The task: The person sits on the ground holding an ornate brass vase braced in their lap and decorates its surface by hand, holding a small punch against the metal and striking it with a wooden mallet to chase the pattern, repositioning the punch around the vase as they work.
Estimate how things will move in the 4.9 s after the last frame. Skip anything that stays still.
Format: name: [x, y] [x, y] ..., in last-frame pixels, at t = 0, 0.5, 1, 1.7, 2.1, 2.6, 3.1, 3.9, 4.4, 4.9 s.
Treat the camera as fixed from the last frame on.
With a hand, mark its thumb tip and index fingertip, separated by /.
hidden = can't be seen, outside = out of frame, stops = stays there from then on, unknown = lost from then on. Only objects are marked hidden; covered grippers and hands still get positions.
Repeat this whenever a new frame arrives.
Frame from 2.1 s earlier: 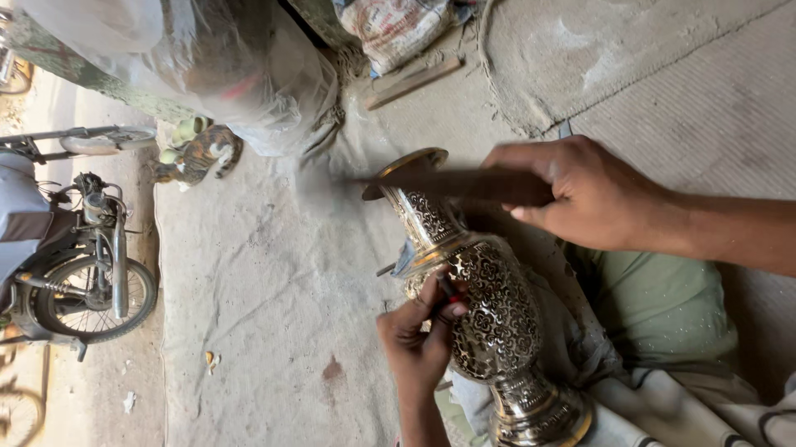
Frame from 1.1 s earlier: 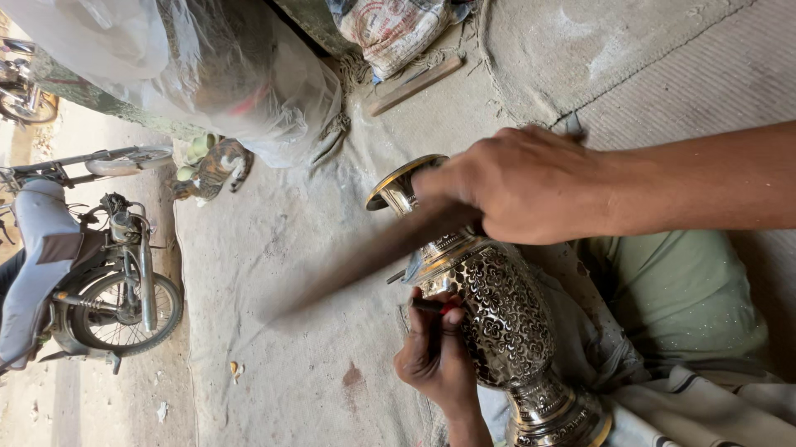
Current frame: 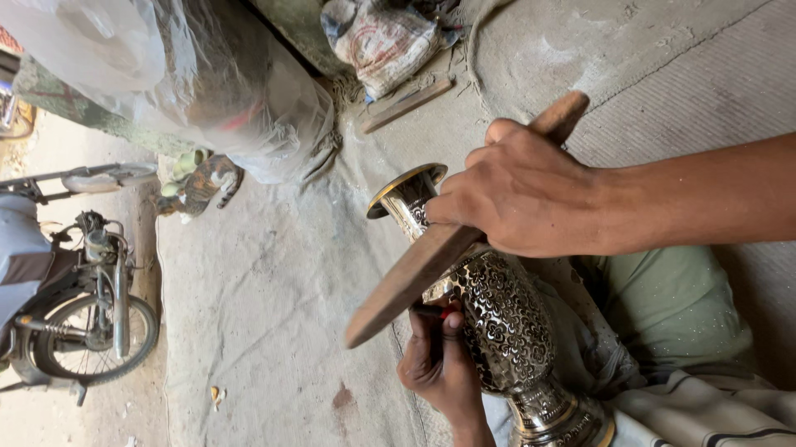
flat wooden mallet stick: [464, 223] [406, 242] [478, 235] [499, 216] [486, 213] [450, 211] [453, 213] [440, 216] [550, 227] [534, 255]
small metal punch with red band: [437, 312] [435, 309] [442, 308] [451, 294] [443, 291] [436, 294] [429, 297] [433, 296] [467, 294] [471, 300]
left hand: [453, 312]/[429, 296] [454, 311]/[435, 295] [460, 314]/[433, 295] [462, 300]/[436, 273] [454, 297]/[427, 272] [449, 297]/[433, 279] [445, 301]/[429, 284] [448, 301]/[432, 281] [469, 307]/[459, 269] [470, 314]/[471, 278]
right hand: [466, 212]/[453, 229] [475, 216]/[433, 220] [495, 222]/[476, 222] [511, 194]/[488, 195] [494, 189]/[473, 194] [503, 194]/[464, 190] [494, 196]/[485, 214] [503, 207]/[470, 201] [577, 221]/[537, 209] [578, 247]/[559, 229]

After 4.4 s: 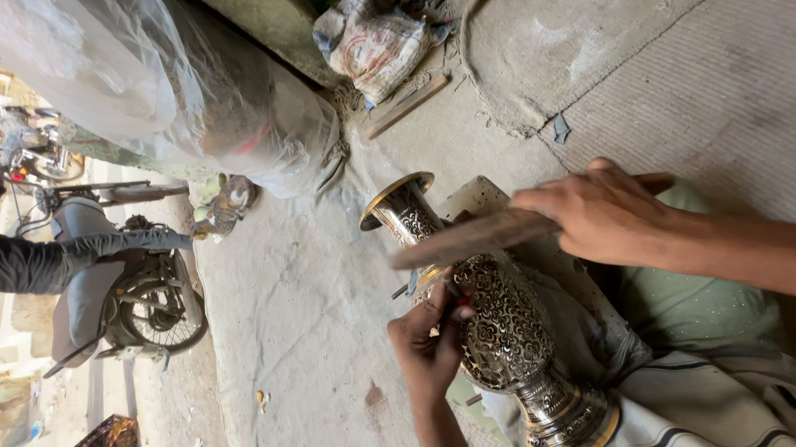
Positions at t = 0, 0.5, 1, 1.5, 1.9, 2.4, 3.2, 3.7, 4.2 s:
flat wooden mallet stick: [532, 223] [524, 250] [526, 217] [516, 236] [523, 242] [556, 234] [555, 259] [568, 238] [459, 229]
small metal punch with red band: [458, 296] [461, 302] [447, 299] [444, 303] [446, 303] [434, 306] [454, 327] [453, 315] [439, 319]
left hand: [462, 307]/[446, 273] [463, 314]/[458, 280] [457, 312]/[448, 286] [455, 313]/[435, 280] [453, 314]/[438, 282] [444, 316]/[427, 287] [464, 336]/[452, 301] [463, 330]/[439, 293] [456, 325]/[440, 311]
right hand: [559, 215]/[518, 206] [568, 238]/[546, 222] [545, 229]/[525, 224] [543, 230]/[511, 221] [544, 239]/[516, 224] [577, 254]/[575, 225] [591, 265]/[552, 229] [619, 254]/[578, 222] [539, 225]/[489, 217]

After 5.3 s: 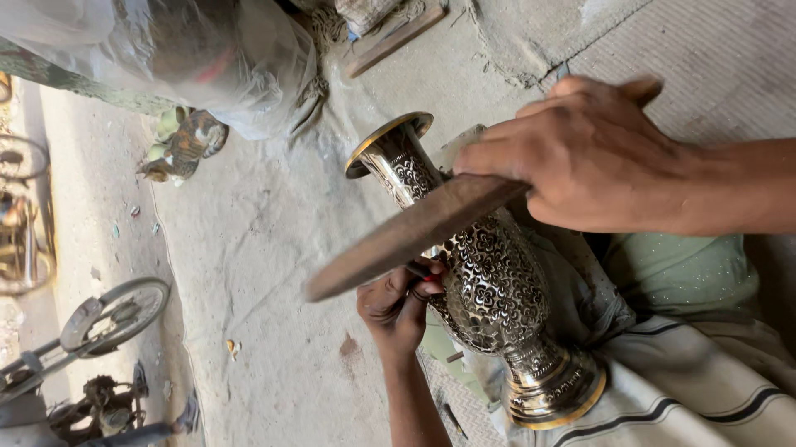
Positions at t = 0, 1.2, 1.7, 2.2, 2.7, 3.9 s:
flat wooden mallet stick: [483, 192] [508, 181] [481, 144] [424, 164] [428, 150] [498, 116]
small metal punch with red band: [423, 274] [453, 258] [432, 255] [423, 255] [429, 251] [420, 247]
left hand: [436, 277]/[412, 248] [457, 264]/[449, 235] [443, 258]/[404, 237] [442, 262]/[399, 242] [442, 257]/[411, 236] [430, 255]/[403, 228]
right hand: [524, 179]/[462, 167] [547, 159]/[528, 158] [502, 131]/[450, 131] [478, 150]/[432, 138] [490, 150]/[442, 153] [532, 117]/[488, 100]

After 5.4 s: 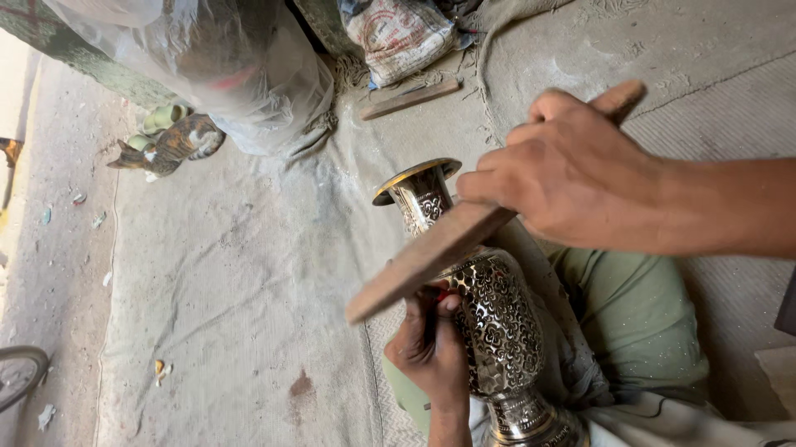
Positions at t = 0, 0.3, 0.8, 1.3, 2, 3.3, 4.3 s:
flat wooden mallet stick: [493, 209] [453, 214] [423, 218] [521, 185] [508, 175] [413, 172] [547, 175]
small metal punch with red band: [437, 294] [433, 294] [433, 293] [429, 283] [441, 282] [425, 278] [432, 281]
left hand: [445, 298]/[408, 270] [443, 298]/[410, 270] [446, 300]/[413, 272] [448, 286]/[406, 260] [452, 285]/[418, 260] [444, 279]/[407, 254] [450, 284]/[410, 258]
right hand: [491, 186]/[462, 184] [493, 190]/[470, 191] [502, 195]/[478, 216] [513, 170]/[490, 172] [533, 159]/[484, 159] [512, 167]/[459, 167] [568, 164]/[538, 165]

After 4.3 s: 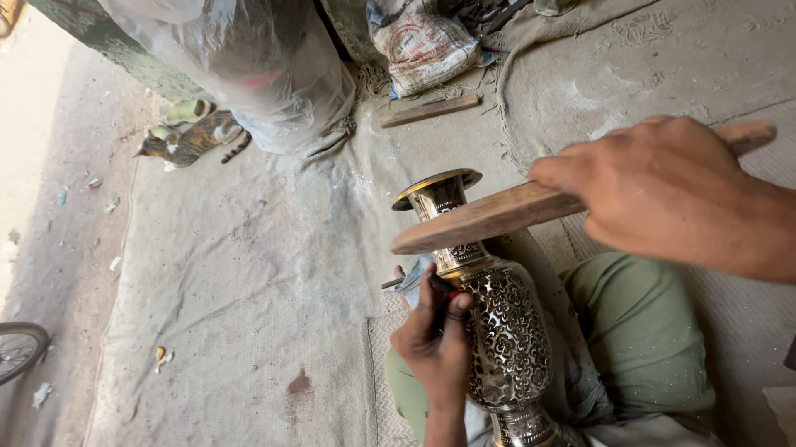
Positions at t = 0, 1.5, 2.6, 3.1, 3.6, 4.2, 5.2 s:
flat wooden mallet stick: [570, 194] [519, 184] [512, 210] [550, 231] [512, 222] [534, 192] [494, 198]
small metal punch with red band: [446, 289] [457, 293] [448, 295] [450, 294] [448, 284] [444, 280] [431, 278]
left hand: [464, 294]/[427, 265] [465, 306]/[456, 265] [455, 309]/[449, 270] [458, 306]/[445, 266] [458, 298]/[445, 263] [461, 296]/[439, 257] [449, 292]/[435, 270]
right hand: [591, 185]/[560, 184] [548, 223]/[543, 200] [540, 228]/[533, 219] [567, 212]/[546, 212] [544, 223]/[513, 214] [572, 192]/[525, 185] [547, 207]/[516, 201]

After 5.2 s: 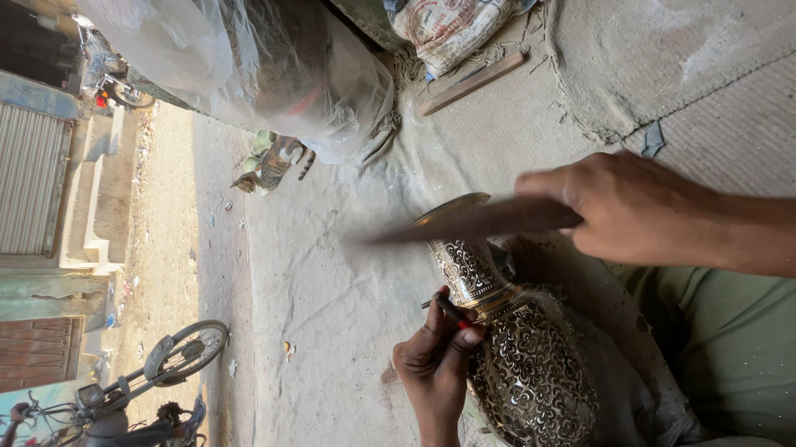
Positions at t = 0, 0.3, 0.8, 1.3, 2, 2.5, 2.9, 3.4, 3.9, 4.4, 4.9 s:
flat wooden mallet stick: [510, 217] [544, 223] [505, 217] [514, 225] [512, 190] [502, 206] [568, 202] [537, 213] [505, 201] [511, 206] [545, 226]
left hand: [474, 327]/[458, 302] [472, 329]/[447, 295] [471, 329]/[448, 296] [471, 331]/[457, 302] [471, 324]/[449, 291] stops
right hand: [579, 219]/[539, 215] [578, 210]/[539, 220] [566, 230]/[545, 223] [578, 233]/[544, 226] [579, 211]/[537, 185] [552, 209]/[538, 211] [590, 187]/[558, 192] [577, 204]/[533, 211] [559, 215]/[545, 214] [574, 218]/[547, 213] [586, 223]/[532, 215]

